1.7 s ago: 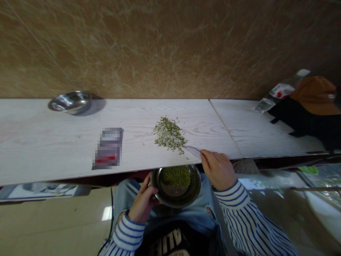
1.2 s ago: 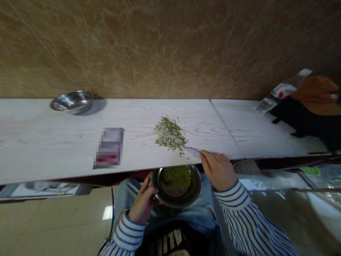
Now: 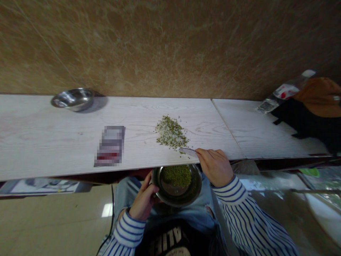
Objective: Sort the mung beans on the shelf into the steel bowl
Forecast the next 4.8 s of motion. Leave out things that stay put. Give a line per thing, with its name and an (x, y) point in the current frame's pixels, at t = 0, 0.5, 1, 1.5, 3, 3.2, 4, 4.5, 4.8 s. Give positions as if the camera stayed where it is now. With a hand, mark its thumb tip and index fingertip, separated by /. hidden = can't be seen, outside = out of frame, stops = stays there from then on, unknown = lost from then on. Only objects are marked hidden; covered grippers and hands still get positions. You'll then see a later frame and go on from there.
steel bowl with mung beans: (177, 185) (176, 185) (176, 185) (182, 184) (166, 185) (166, 185) (173, 186) stops
clear plastic scraper: (189, 151) (185, 150) (183, 154) (186, 155) (174, 152) (171, 158) (193, 138) (188, 117) (186, 111)
left hand: (158, 188)/(156, 170) (156, 188)/(153, 171) (157, 187)/(155, 170) (164, 188)/(160, 170) (147, 189)/(144, 171) (147, 190)/(144, 172) (154, 189)/(152, 172) (153, 185)/(150, 172) (153, 182)/(148, 173)
right hand: (199, 155)/(196, 152) (194, 151)/(191, 149) (194, 155)/(191, 153) (196, 160)/(193, 156) (185, 155)/(182, 152) (184, 161)/(179, 158) (202, 143)/(200, 140) (196, 118)/(194, 116) (193, 112)/(192, 110)

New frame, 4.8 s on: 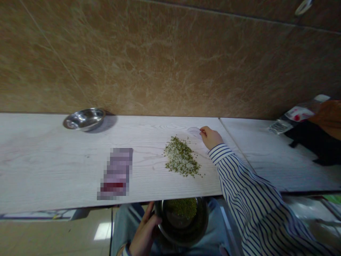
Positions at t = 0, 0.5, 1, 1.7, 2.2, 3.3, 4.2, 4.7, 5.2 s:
clear plastic scraper: (194, 132) (186, 140) (185, 147) (184, 158) (188, 160) (200, 183) (202, 186) (200, 187) (198, 187)
pile of mung beans and rice: (181, 157) (180, 157) (180, 159) (179, 162) (180, 165) stops
left hand: (159, 217)/(153, 201) (159, 217)/(155, 199) (161, 219)/(156, 197) (162, 224)/(157, 199) (161, 227)/(158, 202) (162, 229)/(158, 202) stops
right hand: (201, 133)/(200, 131) (193, 140)/(191, 138) (193, 148)/(190, 146) (194, 161)/(190, 158) (198, 164)/(194, 159) (212, 188)/(206, 182) (214, 194)/(208, 187) stops

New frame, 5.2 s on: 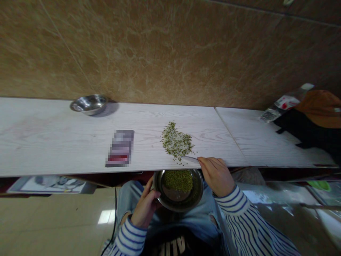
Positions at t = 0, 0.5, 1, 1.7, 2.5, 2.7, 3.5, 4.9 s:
clear plastic scraper: (191, 159) (190, 161) (189, 159) (187, 160) (182, 158) (180, 157) (178, 167) (205, 153)
left hand: (159, 192)/(157, 175) (159, 193)/(157, 175) (159, 193)/(157, 176) (157, 192)/(155, 175) (155, 193)/(153, 175) (154, 194)/(152, 176) (157, 192)/(155, 175) (166, 193)/(162, 176)
right hand: (201, 165)/(197, 160) (202, 166)/(197, 162) (200, 164)/(196, 160) (198, 164)/(193, 160) (193, 163)/(189, 159) (191, 161)/(186, 157) (189, 167)/(183, 166) (216, 158)/(211, 154)

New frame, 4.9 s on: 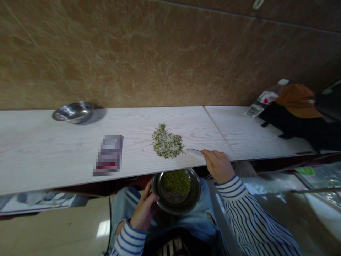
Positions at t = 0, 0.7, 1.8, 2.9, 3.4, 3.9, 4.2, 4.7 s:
clear plastic scraper: (195, 151) (191, 153) (187, 151) (195, 148) (189, 158) (194, 161) (194, 163) (192, 163)
right hand: (205, 155)/(201, 152) (202, 152)/(197, 151) (197, 154)/(193, 151) (204, 152)/(201, 148) (200, 163)/(196, 159) (206, 167)/(202, 162) (205, 169)/(201, 164) (204, 170)/(199, 164)

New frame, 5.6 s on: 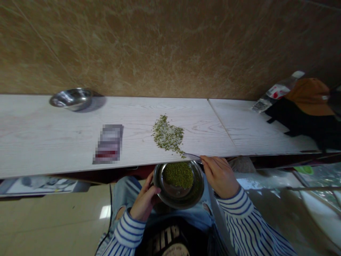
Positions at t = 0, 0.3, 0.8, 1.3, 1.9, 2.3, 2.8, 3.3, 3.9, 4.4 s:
clear plastic scraper: (193, 156) (191, 156) (188, 155) (185, 151) (183, 151) (178, 151) (176, 155) (180, 159) (185, 149) (183, 139)
right hand: (204, 163)/(200, 158) (202, 163)/(198, 157) (199, 161)/(195, 155) (194, 156)/(191, 151) (193, 157)/(188, 152) (189, 155)/(185, 151) (189, 158)/(182, 154) (192, 161)/(187, 158) (196, 151)/(192, 148) (193, 141)/(189, 139)

